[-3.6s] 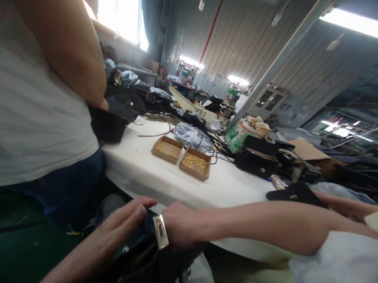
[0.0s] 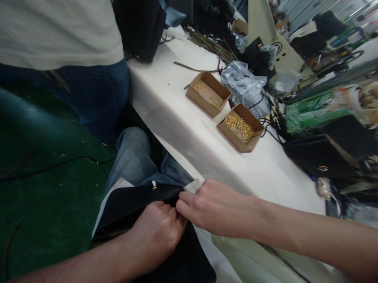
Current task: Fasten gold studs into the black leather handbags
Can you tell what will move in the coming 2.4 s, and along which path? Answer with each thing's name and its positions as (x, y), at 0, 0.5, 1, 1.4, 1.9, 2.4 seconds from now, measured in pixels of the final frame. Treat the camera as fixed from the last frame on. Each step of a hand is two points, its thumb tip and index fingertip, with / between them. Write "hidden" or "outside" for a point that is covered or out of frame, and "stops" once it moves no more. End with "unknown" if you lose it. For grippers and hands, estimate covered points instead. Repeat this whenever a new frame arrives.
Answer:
left hand: (183, 218)/(181, 230) (186, 221)/(186, 226) (189, 218)/(184, 223) stops
right hand: (187, 208)/(189, 214) (189, 202)/(193, 206) (195, 203)/(190, 210) stops

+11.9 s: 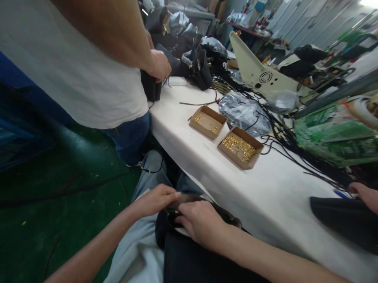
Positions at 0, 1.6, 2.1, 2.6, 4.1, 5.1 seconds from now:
black leather handbag: (198, 248) (183, 198) (190, 200) (195, 202) (206, 211) (200, 223)
right hand: (179, 221)/(184, 222) (185, 208)/(190, 209) (194, 201)/(198, 205) (199, 203)/(202, 208) (196, 186)/(197, 186) (193, 197)/(190, 200)

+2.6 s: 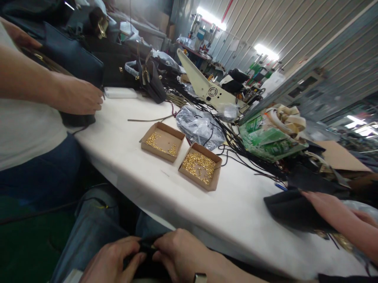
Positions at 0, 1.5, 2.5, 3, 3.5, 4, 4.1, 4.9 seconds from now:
black leather handbag: (155, 263) outside outside outside outside outside outside outside
left hand: (146, 255)/(146, 265) (140, 259)/(148, 269) (138, 262)/(147, 275) (136, 262)/(146, 276) (133, 268)/outside outside outside outside
right hand: (159, 265)/(164, 273) (145, 257)/(148, 253) (147, 265)/(142, 275) (144, 264)/(140, 276) (142, 267)/(138, 274) outside outside outside

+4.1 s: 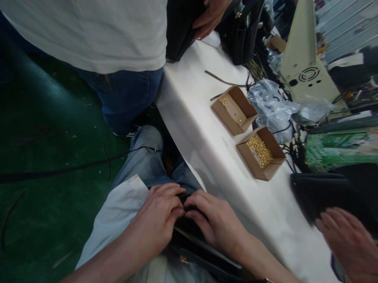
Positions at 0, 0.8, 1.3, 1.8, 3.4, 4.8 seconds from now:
black leather handbag: (198, 250) (203, 244) (204, 248) (204, 244) (212, 249) (217, 238)
left hand: (178, 207)/(185, 218) (175, 217)/(180, 225) (175, 220)/(180, 225) (175, 219)/(190, 196) (187, 221)/(196, 200) (196, 212)/(202, 211)
right hand: (190, 212)/(185, 211) (190, 221)/(185, 230) (193, 234)/(185, 236) (185, 217)/(187, 218) (203, 224)/(198, 229) (207, 218)/(207, 218)

